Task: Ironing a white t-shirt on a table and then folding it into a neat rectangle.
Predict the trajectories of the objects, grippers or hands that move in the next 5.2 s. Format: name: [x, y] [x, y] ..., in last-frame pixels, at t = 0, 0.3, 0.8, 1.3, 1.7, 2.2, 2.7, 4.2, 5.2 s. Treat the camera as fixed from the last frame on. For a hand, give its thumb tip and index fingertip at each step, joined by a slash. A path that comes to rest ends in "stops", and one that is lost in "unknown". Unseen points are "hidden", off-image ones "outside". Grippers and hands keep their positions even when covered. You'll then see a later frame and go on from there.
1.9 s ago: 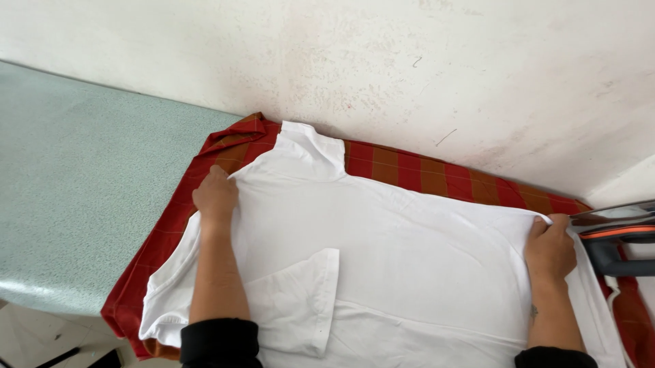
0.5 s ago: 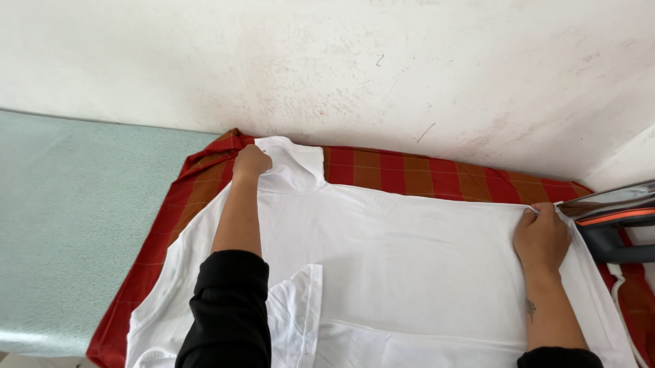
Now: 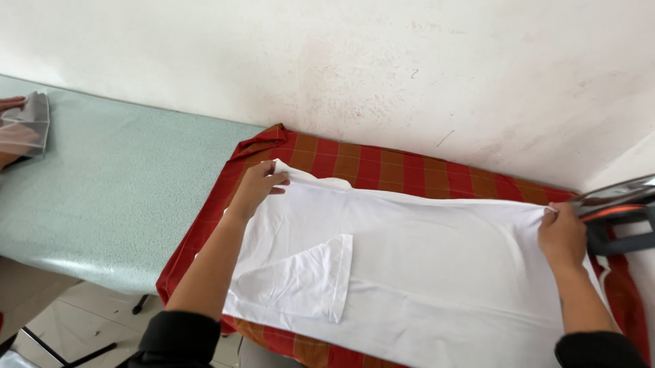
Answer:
white t-shirt: [404, 276] [402, 298] [404, 299] [390, 293] [390, 300] [391, 300] [394, 301] [390, 294] [375, 297]
left hand: [287, 174]/[286, 177] [259, 232]/[258, 232] [248, 257]/[251, 263] [252, 254]/[256, 242] [250, 255]/[259, 254] [239, 254]/[247, 254] [224, 257]/[232, 263] [239, 201]/[249, 195] [245, 199]/[244, 190]
right hand: [551, 212]/[551, 212] [576, 287]/[573, 283] [584, 323]/[577, 303] [595, 321]/[595, 312] [592, 321]/[589, 315] [609, 324]/[609, 317] [615, 326]/[612, 320] [602, 325]/[590, 315] [584, 271]/[589, 265]

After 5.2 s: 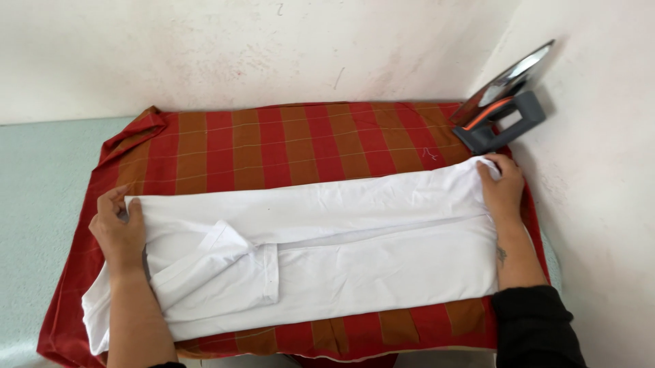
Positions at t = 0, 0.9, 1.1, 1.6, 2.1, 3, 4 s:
left hand: [132, 202]/[126, 192] [128, 202]/[132, 197] [129, 202]/[134, 197] [137, 201]/[126, 194] [134, 198]/[128, 206] [125, 194]/[123, 201] [121, 194]/[119, 201]

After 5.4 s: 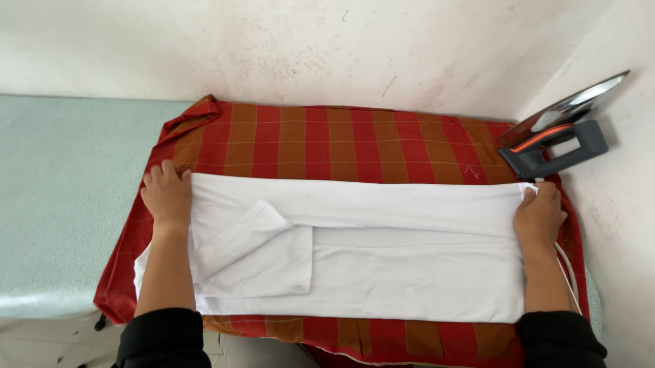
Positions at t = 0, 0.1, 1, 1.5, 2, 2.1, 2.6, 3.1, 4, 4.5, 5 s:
white t-shirt: [346, 248] [349, 251] [358, 245] [366, 249] [360, 252] [360, 253] [365, 251] [373, 247] [364, 247] [354, 246] [340, 240]
left hand: [188, 172]/[176, 173] [196, 173]/[178, 163] [246, 171]/[248, 171] [227, 251]/[210, 235] [214, 293]/[221, 283] [217, 290]/[220, 281] [215, 209]/[226, 198] [215, 192]/[214, 188] [236, 196]/[215, 181] [353, 256]/[339, 222] [532, 324]/[539, 291]
right hand: [534, 192]/[535, 190] [533, 194]/[541, 186] [489, 196]/[514, 186] [282, 234]/[285, 195] [279, 285]/[257, 257] [247, 305]/[231, 268] [234, 265]/[242, 264] [304, 188]/[313, 192] [297, 222]/[313, 194] [506, 202]/[526, 187] [523, 200]/[549, 185]

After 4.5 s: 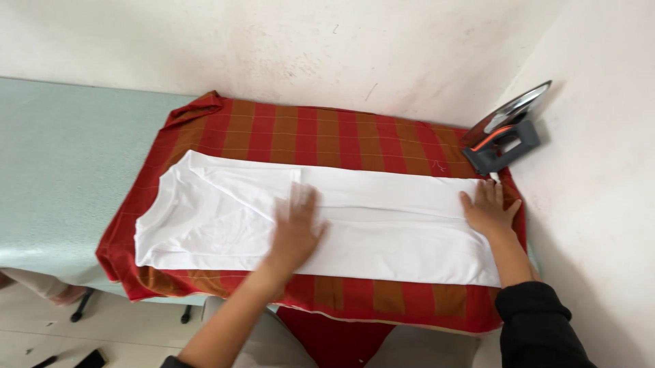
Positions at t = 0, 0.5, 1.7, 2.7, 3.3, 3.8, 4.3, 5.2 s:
white t-shirt: [327, 223] [316, 222] [242, 211] [254, 213] [245, 215] [243, 214] [324, 187] [329, 203]
left hand: [325, 225]/[314, 196] [474, 285]/[481, 261] [224, 198]/[209, 182] [217, 215]/[202, 197] [307, 198]/[312, 183] [341, 173]/[329, 164] [289, 89]/[282, 83] [253, 253]/[263, 254]
right hand: [459, 191]/[478, 181] [474, 190]/[496, 179] [213, 137]/[233, 128] [267, 201]/[273, 179] [315, 248]/[338, 257] [319, 253]/[337, 264] [419, 188]/[428, 189] [407, 263]/[403, 263]

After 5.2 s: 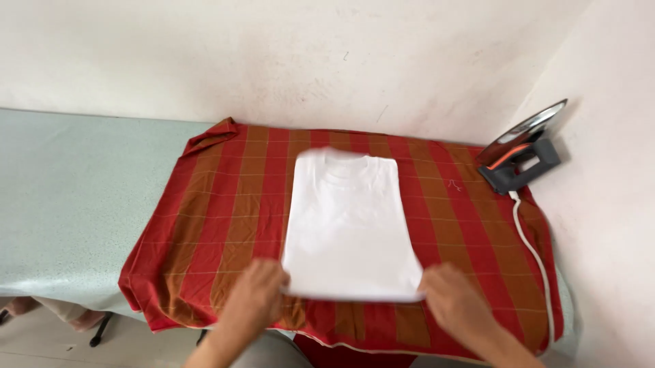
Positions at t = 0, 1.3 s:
left hand: [274, 280]/[283, 281] [332, 183]/[313, 170]
right hand: [430, 288]/[425, 287] [368, 183]/[378, 171]

